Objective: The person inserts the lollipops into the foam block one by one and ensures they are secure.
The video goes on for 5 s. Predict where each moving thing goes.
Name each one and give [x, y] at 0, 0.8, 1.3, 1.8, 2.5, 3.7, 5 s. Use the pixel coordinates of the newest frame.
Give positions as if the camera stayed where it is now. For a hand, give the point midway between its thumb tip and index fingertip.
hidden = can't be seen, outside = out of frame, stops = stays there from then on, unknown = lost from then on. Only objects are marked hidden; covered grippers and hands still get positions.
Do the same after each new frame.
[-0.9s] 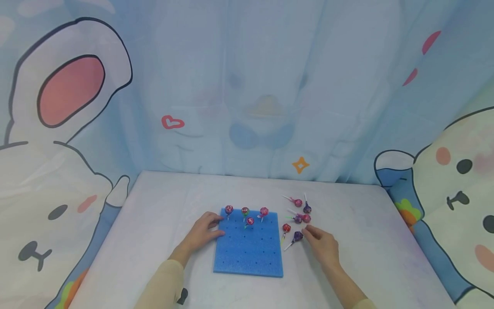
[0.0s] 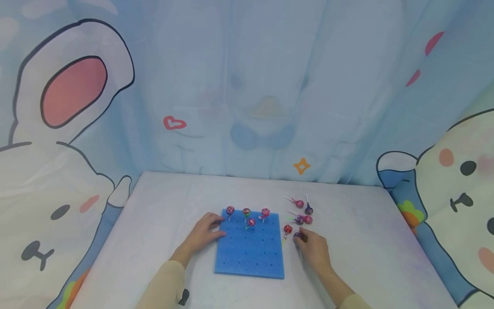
purple lollipop with white stick: [298, 235] [295, 227] [286, 220] [276, 217] [271, 217] [269, 221] [269, 222]
right hand: [309, 231] [308, 225] [300, 218] [289, 215] [284, 216] [282, 220] [327, 214]

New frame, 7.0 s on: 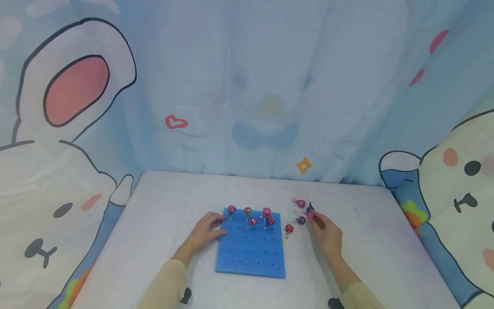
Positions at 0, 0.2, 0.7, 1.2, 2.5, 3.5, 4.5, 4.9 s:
pink lollipop: [310, 216] [310, 217] [305, 219] [298, 221] [274, 233] [269, 231] stops
right hand: [323, 214] [323, 215] [316, 217] [311, 219] [286, 232] [283, 230] [310, 224] [308, 225]

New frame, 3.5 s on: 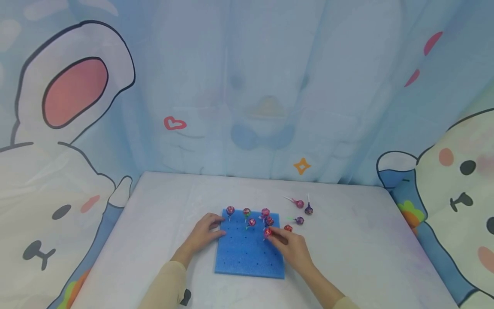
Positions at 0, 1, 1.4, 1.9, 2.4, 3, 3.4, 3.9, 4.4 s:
red lollipop with yellow stick: [288, 228] [288, 228] [288, 228] [288, 229] [287, 229] [287, 231] [288, 232] [284, 235] [265, 239]
right hand: [282, 231] [309, 224] [307, 225] [300, 225] [299, 227] [299, 229] [300, 229] [296, 233] [276, 237]

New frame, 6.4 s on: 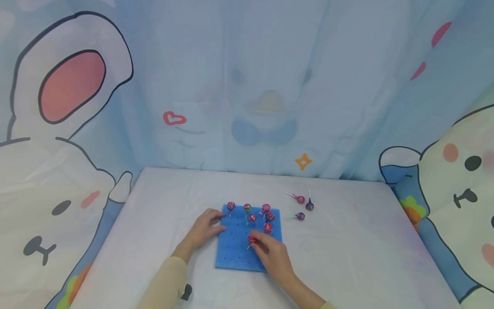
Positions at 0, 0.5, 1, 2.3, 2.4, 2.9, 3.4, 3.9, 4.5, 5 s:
purple lollipop with green stick: [300, 216] [300, 216] [300, 216] [301, 215] [300, 215] [299, 215] [300, 214] [294, 218] [286, 222] [283, 223]
right hand: [264, 236] [263, 237] [273, 229] [316, 212] [315, 212] [312, 212] [312, 211] [306, 216] [299, 221] [294, 222]

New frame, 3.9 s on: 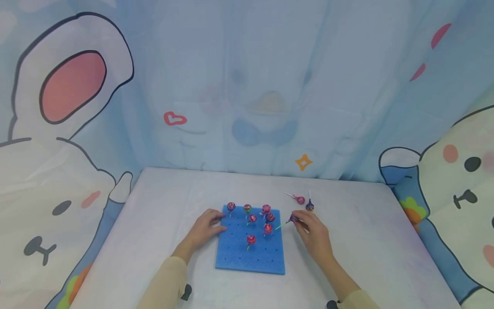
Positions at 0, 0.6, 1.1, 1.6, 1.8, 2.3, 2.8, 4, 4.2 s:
purple lollipop with green stick: [294, 218] [286, 222] [283, 223] [280, 224] [278, 224] [276, 225] [278, 224] stops
right hand: [306, 216] [299, 222] [294, 222] [292, 222] [291, 222] [289, 223] [290, 222] [324, 207] [324, 205]

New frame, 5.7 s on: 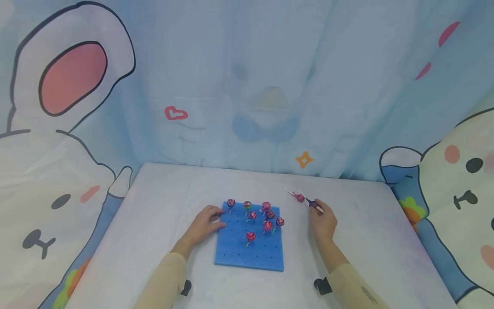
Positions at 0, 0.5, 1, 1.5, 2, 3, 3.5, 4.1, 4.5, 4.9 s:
purple lollipop with white stick: [313, 203] [309, 210] [302, 219] [295, 232] [288, 239] [280, 239] stops
right hand: [326, 201] [322, 208] [315, 218] [309, 228] [301, 235] [291, 237] [289, 238] [292, 232] [303, 225] [315, 215]

